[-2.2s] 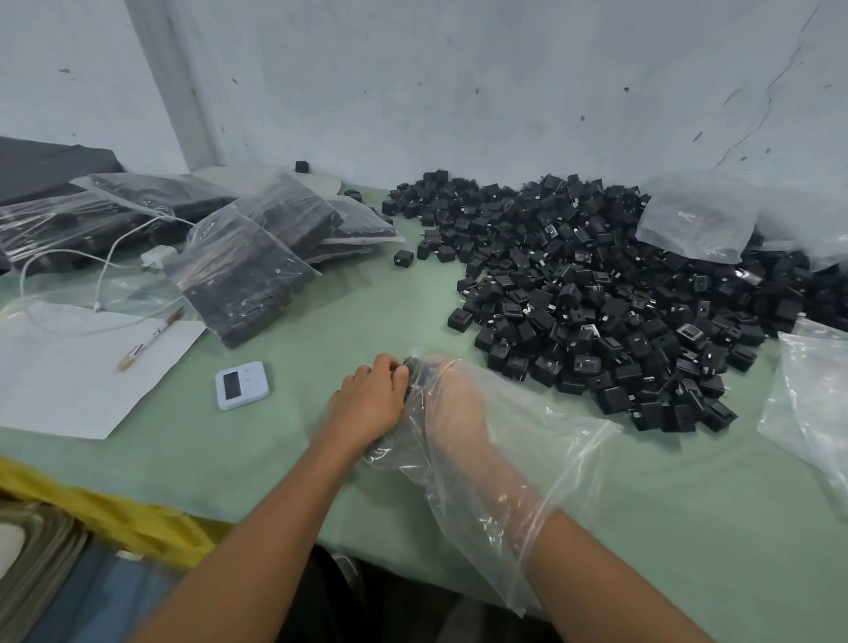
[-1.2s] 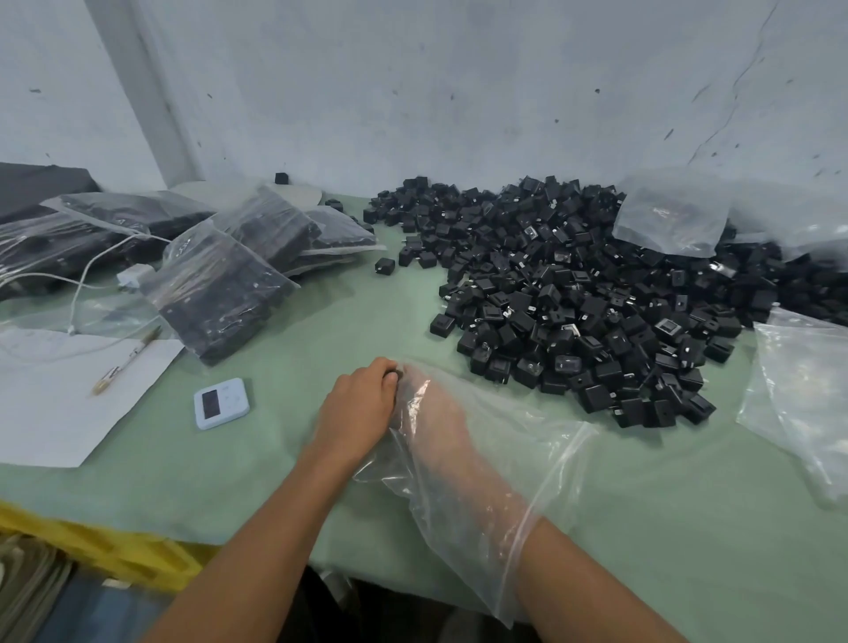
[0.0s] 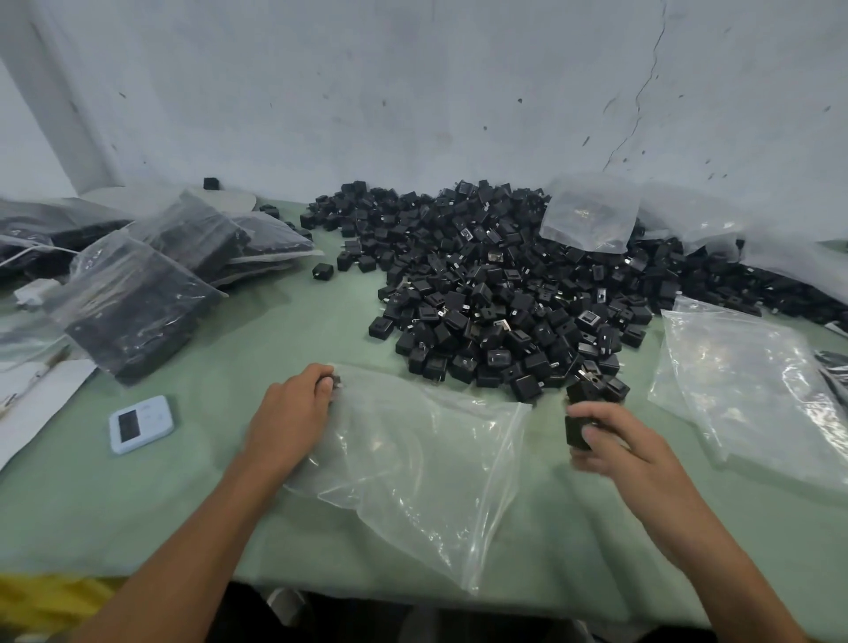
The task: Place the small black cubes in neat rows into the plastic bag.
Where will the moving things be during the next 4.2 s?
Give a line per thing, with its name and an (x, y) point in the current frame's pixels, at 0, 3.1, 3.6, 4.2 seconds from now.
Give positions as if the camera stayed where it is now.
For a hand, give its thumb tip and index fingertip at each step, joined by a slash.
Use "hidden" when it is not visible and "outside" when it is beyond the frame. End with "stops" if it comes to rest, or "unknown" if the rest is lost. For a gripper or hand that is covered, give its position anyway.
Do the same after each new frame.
clear plastic zip bag: (413, 460) (380, 457) (379, 459) (413, 466)
left hand: (321, 377)/(332, 373) (472, 433)/(464, 444) (476, 434)/(467, 448) (318, 371)/(329, 387)

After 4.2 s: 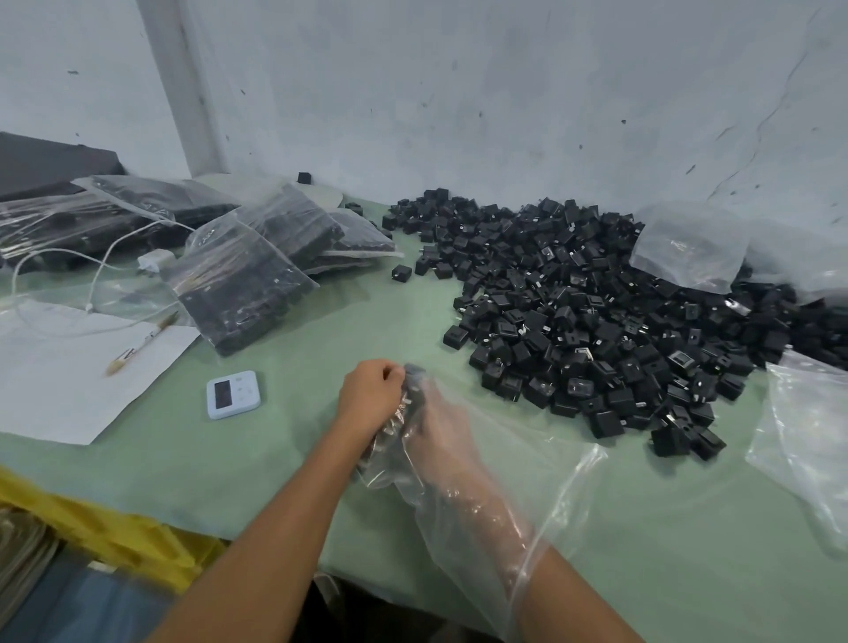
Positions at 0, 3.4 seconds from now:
clear plastic zip bag: (480, 484) (490, 528)
small black cube: (412, 374) (438, 391)
left hand: (396, 371)/(403, 389) (382, 412)/(369, 385)
right hand: (414, 410)/(410, 374) (436, 517)/(430, 503)

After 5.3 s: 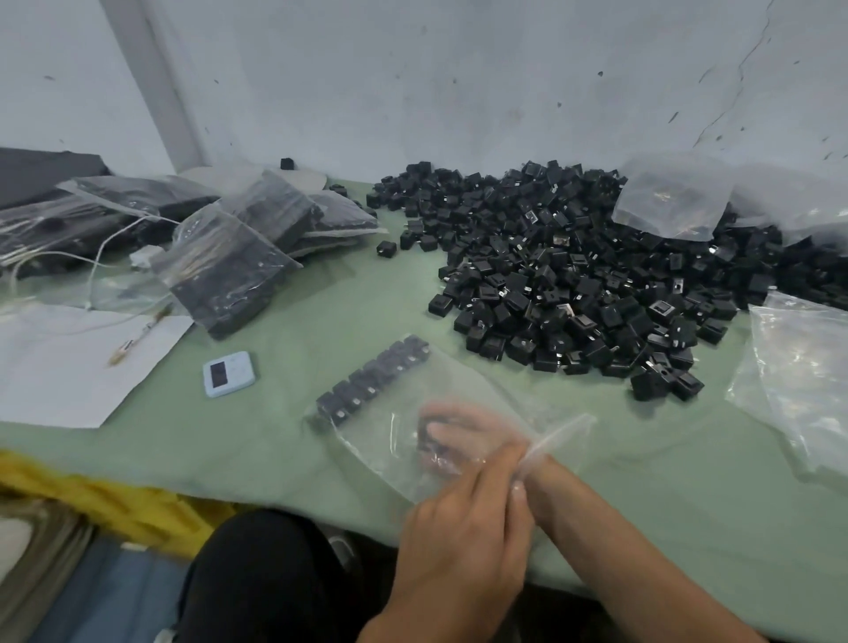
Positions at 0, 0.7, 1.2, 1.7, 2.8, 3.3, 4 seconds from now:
clear plastic zip bag: (444, 431) (456, 458) (466, 462) (460, 465) (452, 470) (451, 467) (458, 466)
small black cube: hidden hidden hidden hidden (683, 472) (492, 467) (388, 419)
left hand: (531, 496)/(538, 448) (338, 421)/(345, 394) (355, 404)/(342, 386) (357, 418)/(329, 378) (357, 422)/(329, 384) (358, 419)/(329, 382) (359, 414)/(327, 379)

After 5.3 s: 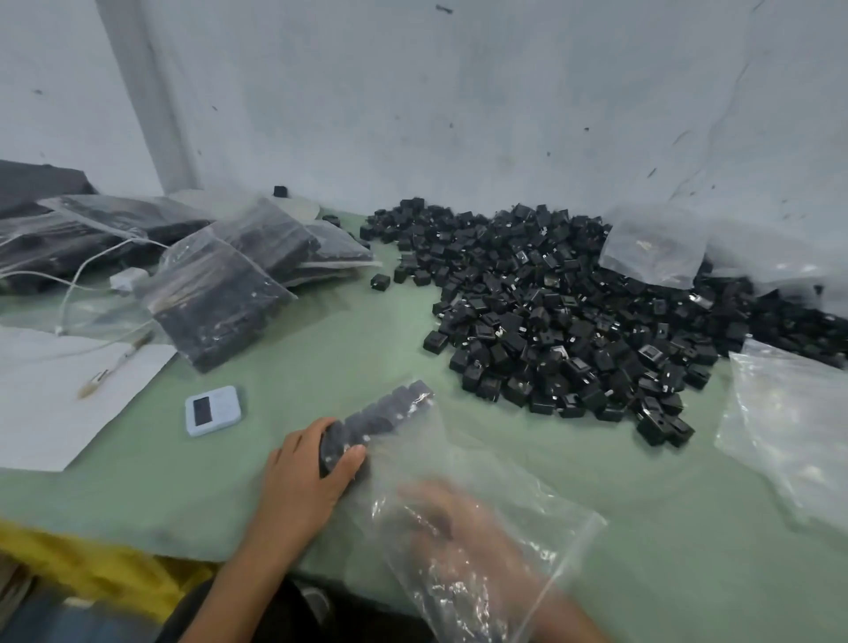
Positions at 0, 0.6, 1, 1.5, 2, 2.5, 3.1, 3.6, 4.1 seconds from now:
clear plastic zip bag: (457, 510) (455, 510) (457, 510) (459, 521) (467, 515) (469, 523) (469, 522) (469, 522) (460, 519)
small black cube: hidden (544, 371) (601, 370) (510, 579) (402, 447) (392, 446) (384, 452) (390, 454) hidden
left hand: (356, 445)/(336, 424) (356, 444)/(335, 420) (354, 444)/(334, 420) (359, 441)/(336, 424) (356, 441)/(335, 419) (355, 439)/(336, 416) (355, 440)/(332, 415) (375, 424)/(357, 396) (374, 426)/(355, 399)
right hand: (425, 580)/(421, 506) (537, 374)/(533, 347) (598, 370)/(583, 347) (521, 613)/(503, 573) (391, 453)/(397, 432) (389, 453)/(385, 429) (385, 465)/(375, 445) (391, 455)/(385, 439) outside

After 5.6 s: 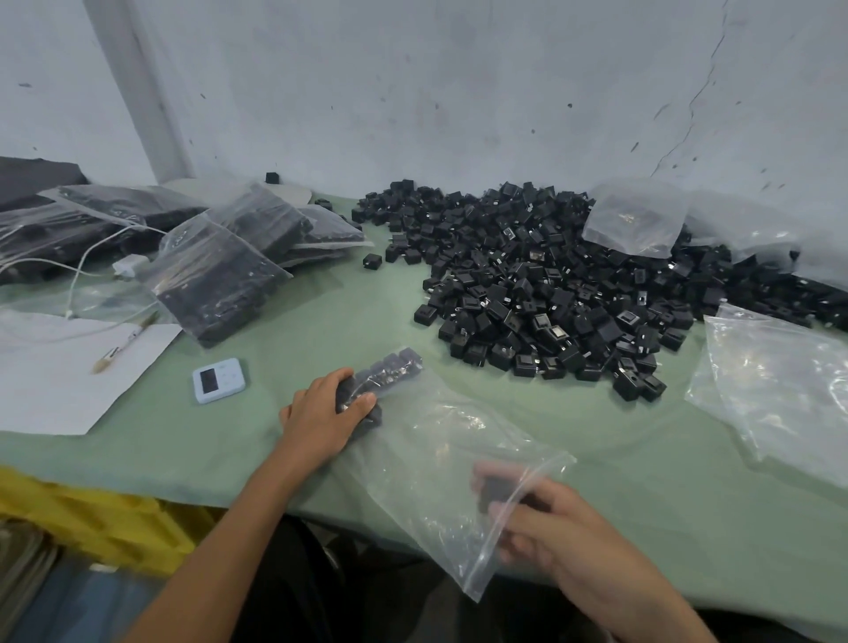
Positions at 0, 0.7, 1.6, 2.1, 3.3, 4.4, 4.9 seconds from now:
small black cube: (498, 495) (401, 394) (393, 399) (401, 407) hidden hidden hidden
small black cube: hidden hidden hidden hidden (526, 372) (456, 442) (408, 413)
left hand: (370, 389)/(350, 369) (370, 388)/(352, 367) (370, 386)/(357, 372) (387, 378)/(368, 370) stops
right hand: (486, 528)/(472, 483) (394, 407)/(386, 395) (394, 408)/(388, 388) (391, 409)/(382, 408) (520, 374)/(518, 347) (451, 435)/(439, 439) (409, 398)/(402, 402)

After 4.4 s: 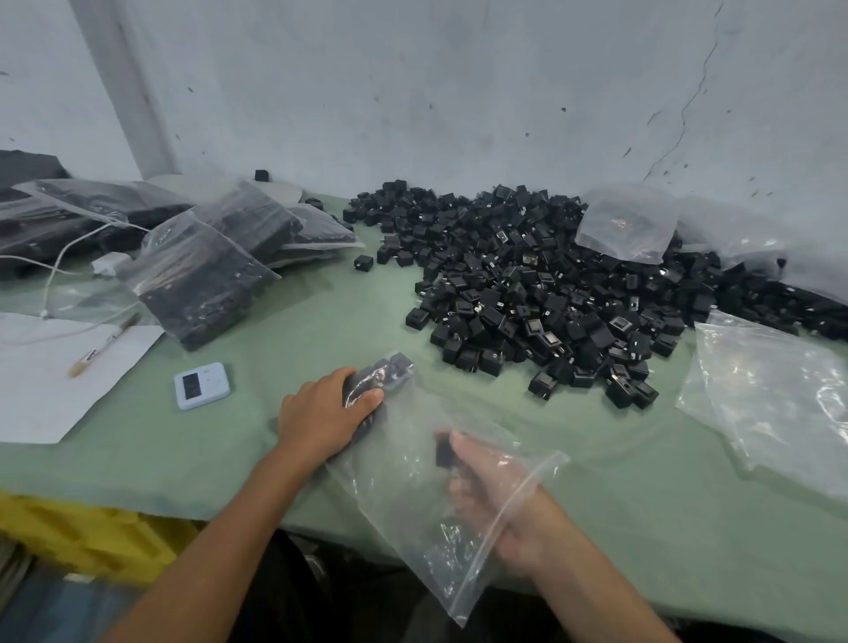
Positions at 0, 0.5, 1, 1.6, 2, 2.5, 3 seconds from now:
small black cube: (448, 452) (399, 421) (407, 397) (398, 397) hidden hidden hidden
left hand: (378, 385)/(355, 373) (378, 385)/(356, 376) (378, 385)/(356, 373) (378, 383)/(364, 367) (391, 378)/(371, 367) (391, 376)/(368, 356) (390, 376)/(366, 352)
right hand: (444, 445)/(430, 449) (400, 405)/(393, 410) (403, 411)/(406, 388) (388, 404)/(386, 380) (392, 412)/(382, 389) (568, 423)/(556, 425) (492, 374)/(489, 352)

